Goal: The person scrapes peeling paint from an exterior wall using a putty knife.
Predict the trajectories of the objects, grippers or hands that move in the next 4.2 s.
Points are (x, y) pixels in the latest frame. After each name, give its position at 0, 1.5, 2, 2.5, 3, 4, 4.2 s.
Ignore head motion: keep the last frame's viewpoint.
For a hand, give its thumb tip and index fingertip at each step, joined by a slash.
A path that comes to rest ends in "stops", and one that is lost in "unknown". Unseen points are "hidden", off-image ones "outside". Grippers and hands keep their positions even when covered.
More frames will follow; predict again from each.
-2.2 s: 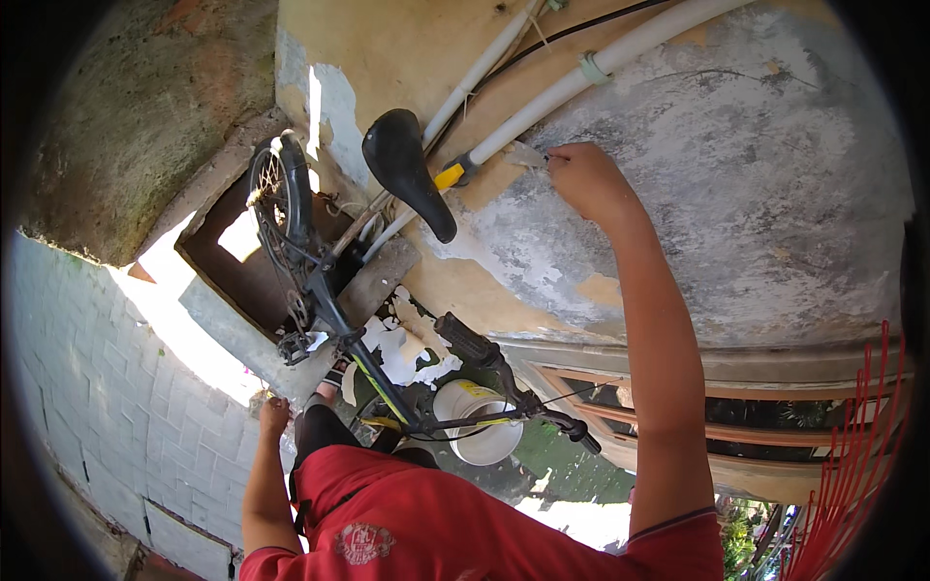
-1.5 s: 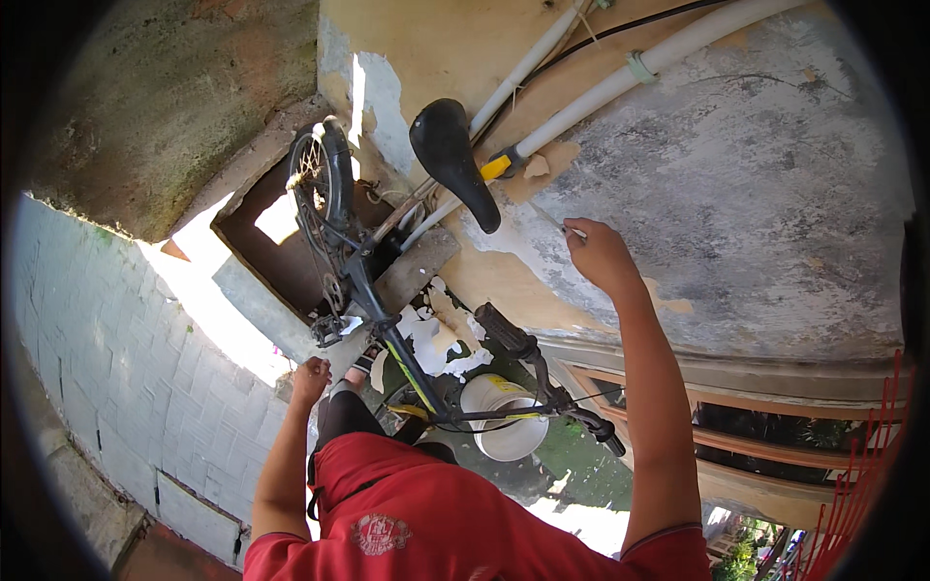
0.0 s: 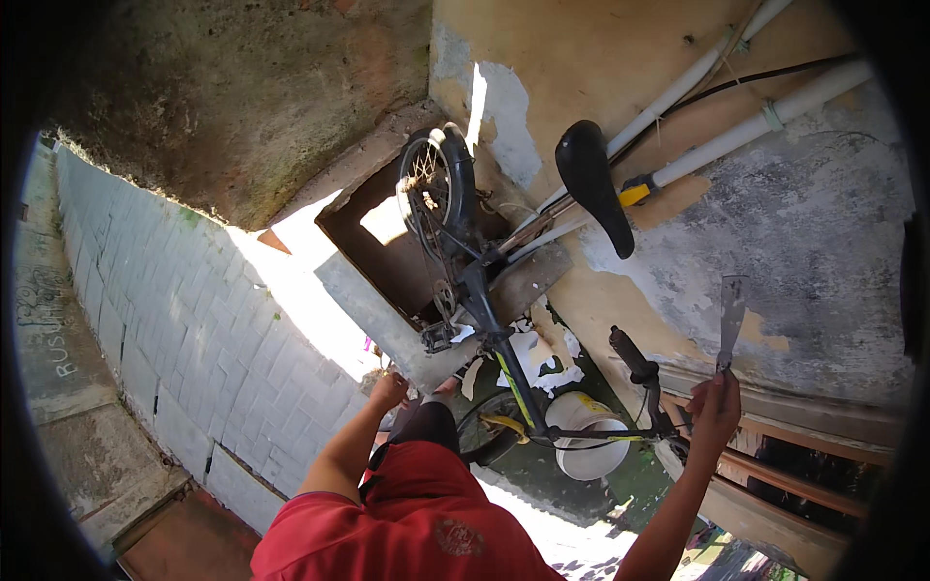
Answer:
metal putty knife: (729, 331) (431, 529) (406, 568) (437, 559) outside (582, 580) (601, 560)
left hand: (409, 380)/(404, 389) (314, 427)/(315, 419) (254, 426)/(252, 421) (317, 442)/(316, 438) (412, 485)/(398, 480) (472, 517)/(464, 515) (457, 523)/(455, 532)
right hand: (717, 374)/(717, 362) (417, 541)/(423, 543) (394, 571)/(394, 575) (423, 564)/(420, 564) outside outside (599, 575)/(600, 567)

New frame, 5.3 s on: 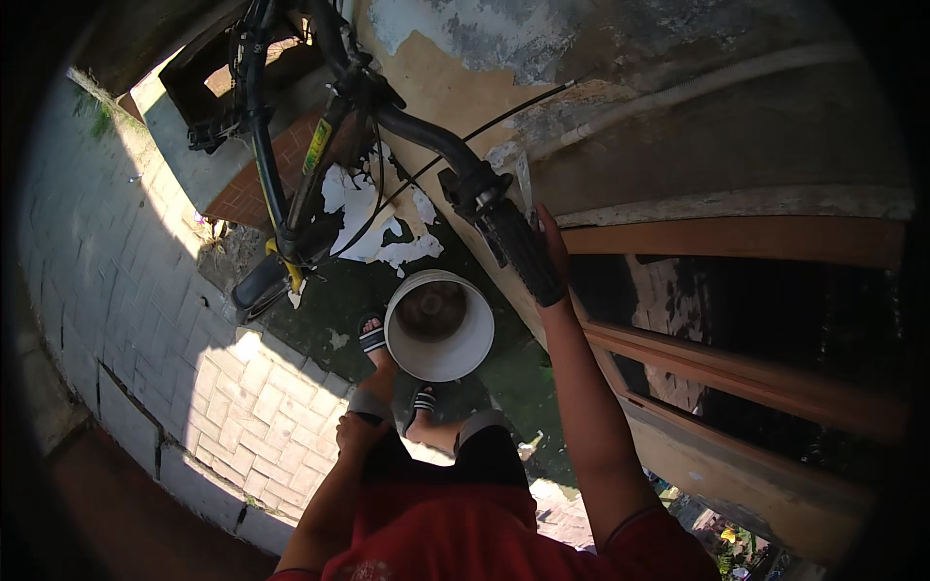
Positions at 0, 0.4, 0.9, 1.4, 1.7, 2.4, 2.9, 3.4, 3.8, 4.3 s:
metal putty knife: (527, 193) (511, 185) (501, 171) (504, 197) (503, 194) (488, 177) (491, 191) (471, 177) (515, 170) (516, 155)
left hand: (391, 426)/(350, 417) (393, 419)/(356, 423) (408, 423)/(377, 431) (413, 421)/(384, 432) (413, 420)/(384, 431) (413, 423)/(384, 433) (415, 423)/(383, 431) (412, 420)/(382, 429) stops
right hand: (530, 229)/(534, 207) (507, 211)/(513, 194) (502, 201)/(510, 185) (503, 225)/(511, 212) (498, 219)/(506, 206) (491, 209)/(498, 197) (487, 220)/(497, 207) (476, 196)/(478, 189) (512, 208)/(516, 191) (510, 191)/(519, 173)

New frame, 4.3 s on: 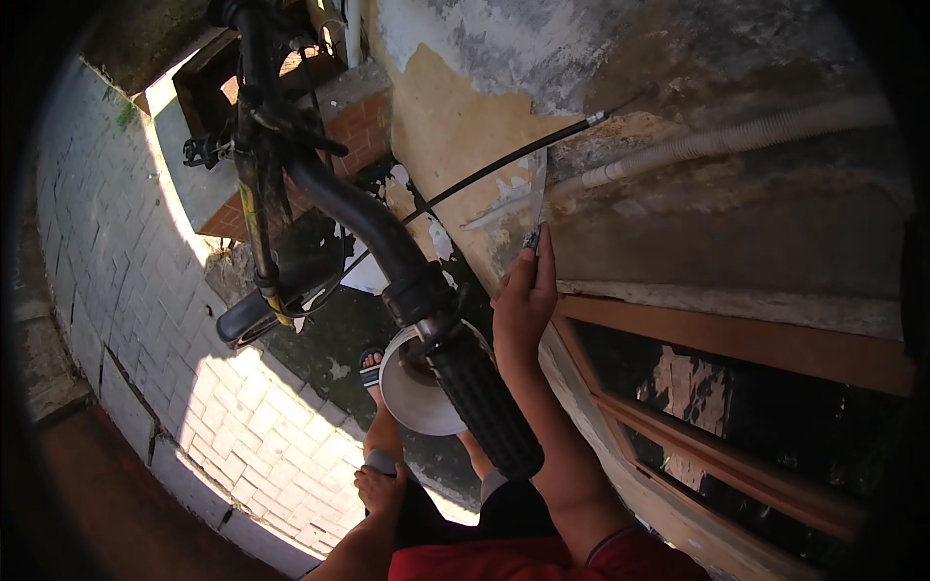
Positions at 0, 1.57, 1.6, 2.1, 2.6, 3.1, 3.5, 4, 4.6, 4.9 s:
metal putty knife: (536, 206) (561, 190) (552, 173) (537, 174) (555, 220) (535, 195) (527, 185) (516, 164) (498, 150) (533, 180)
right hand: (524, 253)/(539, 227) (556, 240)/(565, 212) (554, 231)/(562, 204) (536, 227)/(545, 199) (552, 270)/(559, 246) (531, 246)/(543, 222) (522, 233)/(531, 211) (517, 208)/(523, 193) (503, 192)/(504, 177) (525, 233)/(534, 210)

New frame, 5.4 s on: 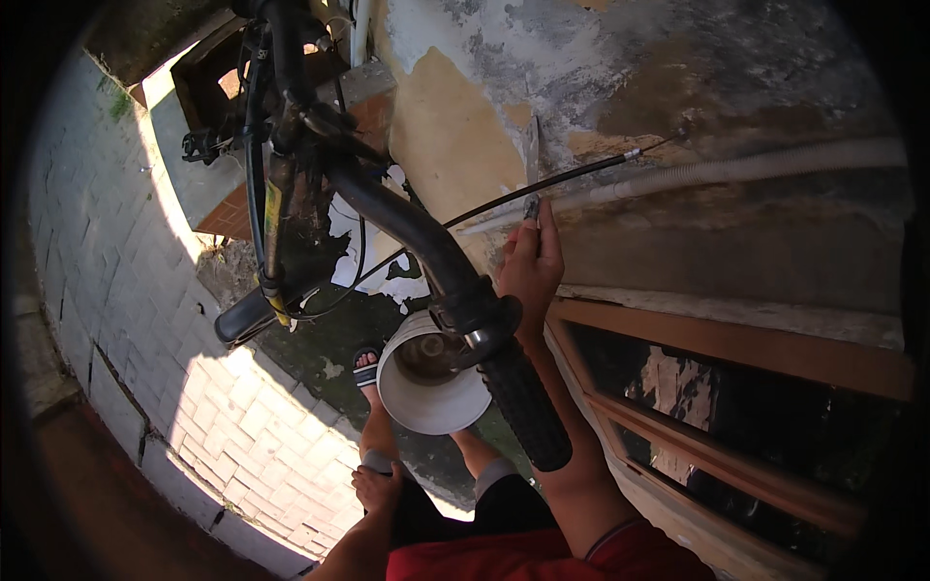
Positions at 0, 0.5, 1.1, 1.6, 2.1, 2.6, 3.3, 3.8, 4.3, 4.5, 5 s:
metal putty knife: (532, 173) (557, 196) (519, 165) (518, 178) (506, 175) (505, 170) (505, 185) (563, 224) (565, 188) (534, 179) (547, 168)
left hand: (395, 468)/(363, 473) (395, 466)/(361, 469) (395, 468)/(366, 472) (375, 454)/(342, 466) (348, 429)/(320, 440) (345, 425)/(320, 438) (346, 430)/(323, 442) (348, 424)/(324, 437) (351, 426)/(326, 437) (352, 426)/(328, 438) (352, 432)/(329, 445)
right hand: (528, 224)/(536, 203) (559, 247)/(569, 213) (521, 211)/(534, 187) (520, 213)/(532, 195) (506, 211)/(523, 195) (506, 210)/(517, 186) (516, 214)/(525, 202) (574, 280)/(581, 253) (590, 215)/(584, 188) (556, 206)/(558, 189) (564, 184)/(565, 173)

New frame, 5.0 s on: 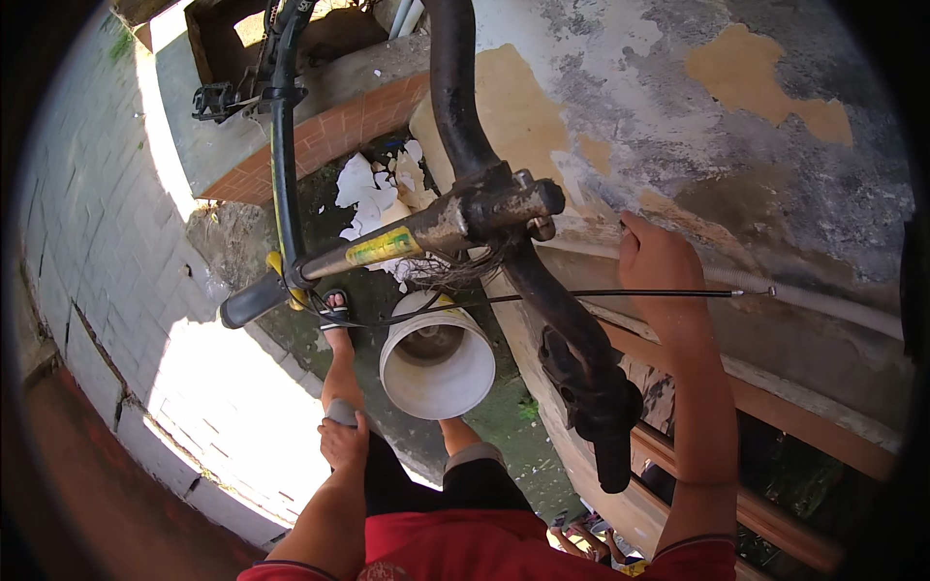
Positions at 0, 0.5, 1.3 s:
metal putty knife: (613, 212) (571, 208) (572, 219)
right hand: (629, 234)/(627, 218) (584, 244)/(588, 223) (573, 245)/(574, 231)

